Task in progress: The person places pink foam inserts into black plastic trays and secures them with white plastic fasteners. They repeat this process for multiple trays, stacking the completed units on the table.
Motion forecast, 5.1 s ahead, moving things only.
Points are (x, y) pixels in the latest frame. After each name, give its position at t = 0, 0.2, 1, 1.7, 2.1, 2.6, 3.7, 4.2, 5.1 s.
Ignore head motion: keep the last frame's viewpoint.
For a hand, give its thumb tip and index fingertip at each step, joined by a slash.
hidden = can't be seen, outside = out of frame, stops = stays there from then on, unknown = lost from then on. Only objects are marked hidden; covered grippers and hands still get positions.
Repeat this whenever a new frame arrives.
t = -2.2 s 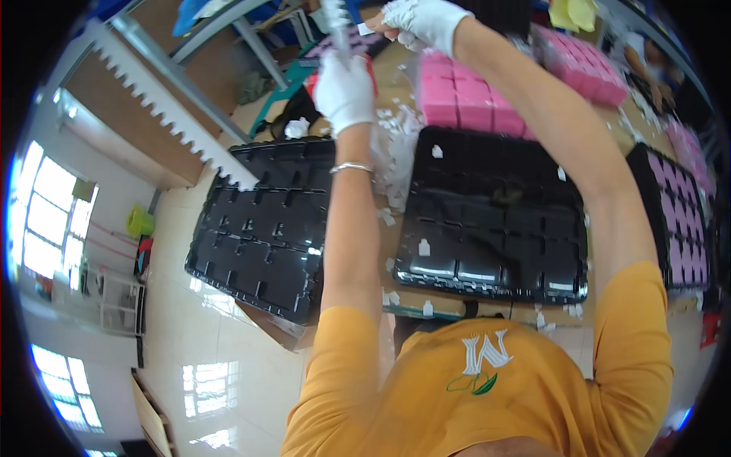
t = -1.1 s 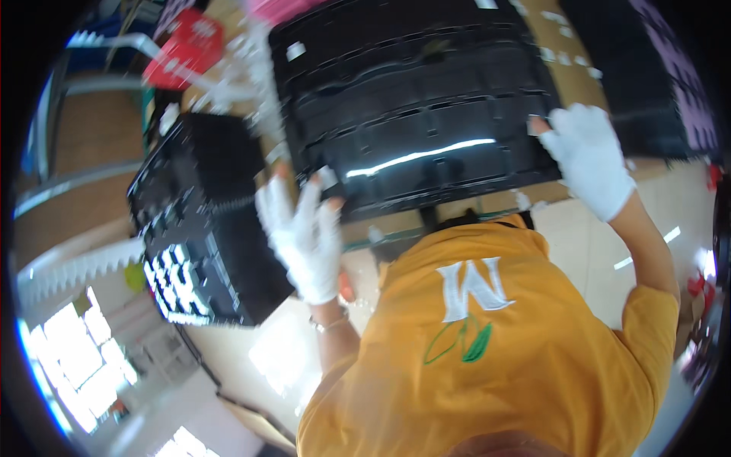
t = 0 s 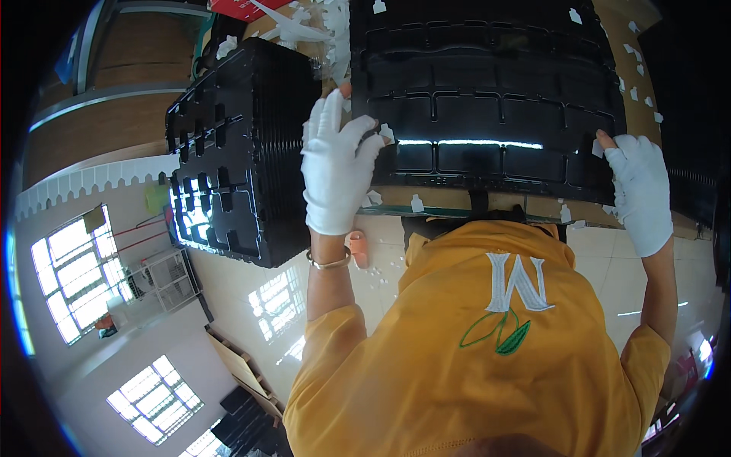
left hand: (378, 142)/(370, 123) (379, 137)/(373, 119) (375, 138)/(376, 126) (375, 143)/(375, 130) (378, 144)/(380, 129) (375, 137)/(376, 124) (348, 57)/(339, 46) (373, 12)/(367, 4) (368, 6)/(366, 0)
right hand: (623, 164)/(602, 128) (628, 167)/(608, 134) (629, 161)/(607, 128) (627, 158)/(607, 125) (628, 155)/(607, 120) (625, 152)/(604, 118) (631, 154)/(614, 118) (631, 159)/(619, 126) (621, 72)/(616, 53)

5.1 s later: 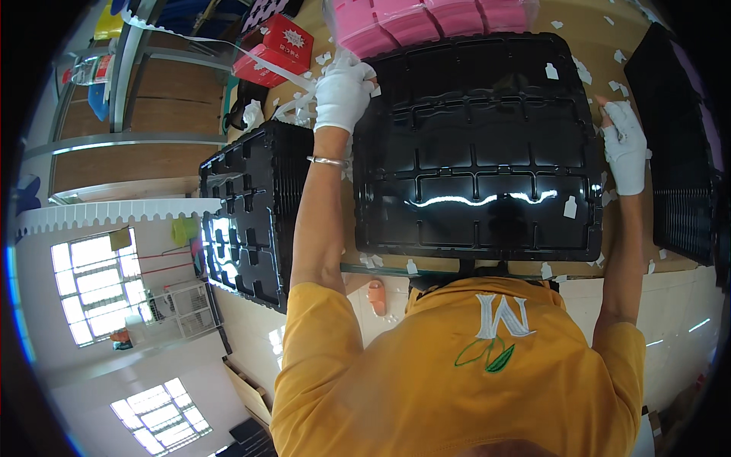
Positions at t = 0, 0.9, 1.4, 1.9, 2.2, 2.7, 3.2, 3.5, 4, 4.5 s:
left hand: (369, 82)/(368, 76) (504, 66)/(503, 55) (538, 70)/(529, 61) (534, 65)/(530, 56) (532, 60)/(528, 53) (526, 71)/(531, 67) (529, 68)/(521, 56) (531, 69)/(518, 53) (536, 71)/(517, 49) (526, 72)/(505, 47)
right hand: (605, 115)/(599, 97) (608, 117)/(605, 102) (603, 123)/(601, 111) (602, 122)/(600, 110) (601, 123)/(595, 109) (599, 121)/(596, 109) (598, 122)/(595, 111) stops

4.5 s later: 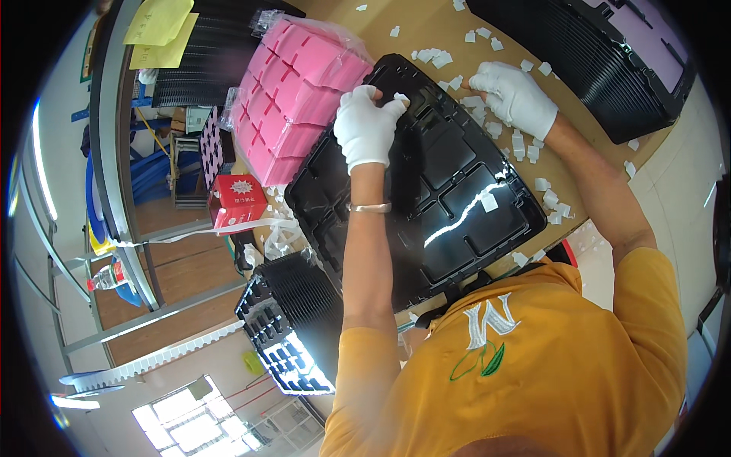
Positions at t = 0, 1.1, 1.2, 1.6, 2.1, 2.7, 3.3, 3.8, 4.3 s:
left hand: (400, 101)/(372, 94) (400, 102)/(392, 92) (399, 100)/(393, 92) (394, 95)/(390, 94) (392, 105)/(388, 102) (392, 93)/(388, 89) (402, 91)/(377, 86) (401, 94)/(371, 84) (391, 98)/(386, 90)

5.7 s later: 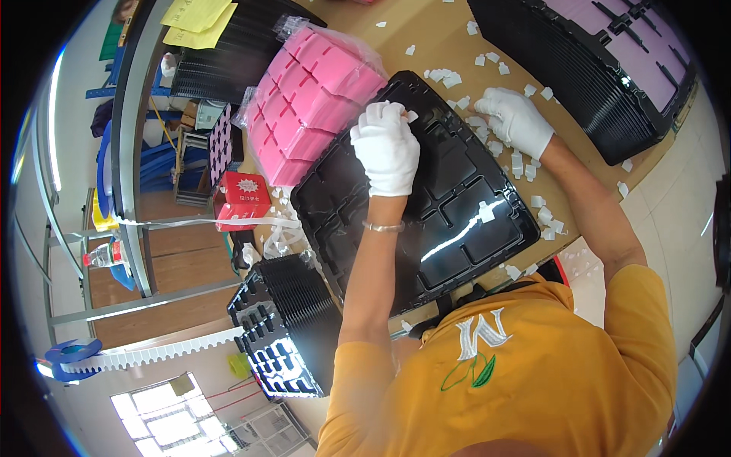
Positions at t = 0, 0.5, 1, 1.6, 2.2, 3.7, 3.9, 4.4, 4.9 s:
pink foam insert sheet: (304, 95) (304, 95) (304, 95) (304, 95) (304, 95) (292, 100) (291, 98) stops
left hand: (402, 115)/(401, 112) (435, 198)/(435, 184) (478, 216)/(477, 208) (476, 212)/(478, 207) (478, 221)/(482, 216) (285, 169)/(280, 164) (284, 166)/(281, 164) (278, 163)/(276, 161) (257, 163)/(251, 160)
right hand: (488, 115)/(477, 111) (487, 116)/(475, 108) (482, 113)/(476, 109) (483, 115)/(472, 110) (483, 114)/(470, 108) (360, 56)/(348, 52) (351, 47)/(339, 44) (330, 49)/(333, 40) (301, 37)/(309, 30)

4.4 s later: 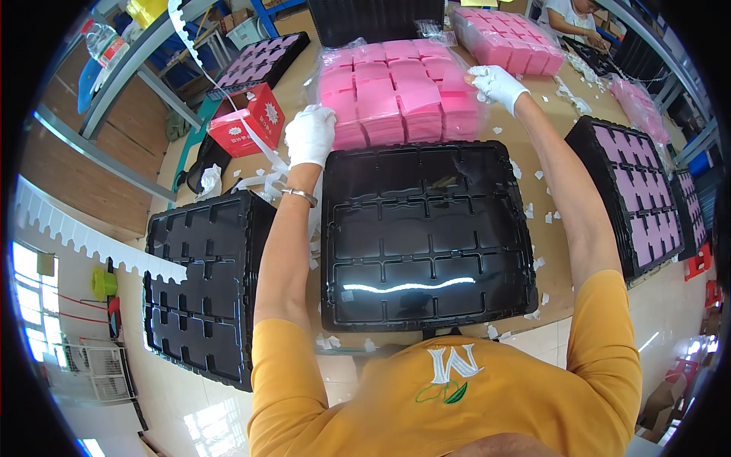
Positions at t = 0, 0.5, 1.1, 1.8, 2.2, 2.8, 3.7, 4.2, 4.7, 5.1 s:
pink foam insert sheet: (394, 80) (392, 79) (394, 60) (400, 117) (424, 200) (434, 234) (433, 240) (435, 246) (430, 245) (427, 241)
left hand: (332, 117)/(330, 114) (322, 99)/(316, 93) (369, 104)/(340, 76) (310, 173)/(317, 161) (326, 263)/(337, 255) (323, 298)/(337, 290) (339, 320)/(336, 309) (373, 320)/(343, 276) (358, 314)/(335, 287) (386, 322)/(354, 289)
right hand: (462, 80)/(463, 76) (456, 54)/(457, 53) (444, 19)/(442, 21) (510, 134)/(508, 127) (523, 244)/(522, 236) (521, 283)/(521, 272) (517, 302)/(526, 292) (493, 328)/(510, 278) (497, 311)/(521, 268) (493, 321)/(508, 269)

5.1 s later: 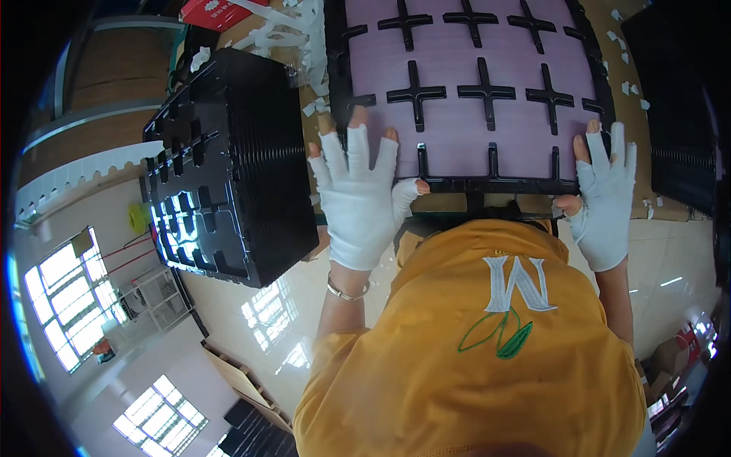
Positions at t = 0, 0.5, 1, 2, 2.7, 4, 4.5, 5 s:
black plastic tray: (477, 74) (477, 74) (477, 74) (479, 68) (608, 50) hidden hidden hidden
pink foam insert sheet: (477, 71) (496, 60) (489, 67) (480, 68) (643, 61) hidden hidden hidden
long white strip of adhesive tabs: (257, 9) (257, 9) (257, 9) (257, 9) (257, 9) (257, 9) (257, 9) outside
left hand: (425, 180)/(381, 137) (361, 20)/outside (372, 19)/(351, 1) (329, 70)/(327, 62) (320, 27)/(323, 10) (676, 90)/(657, 54) unknown
right hand: (563, 197)/(585, 132) (555, 29)/(561, 1) (543, 12)/outside (603, 81)/(604, 75) unknown

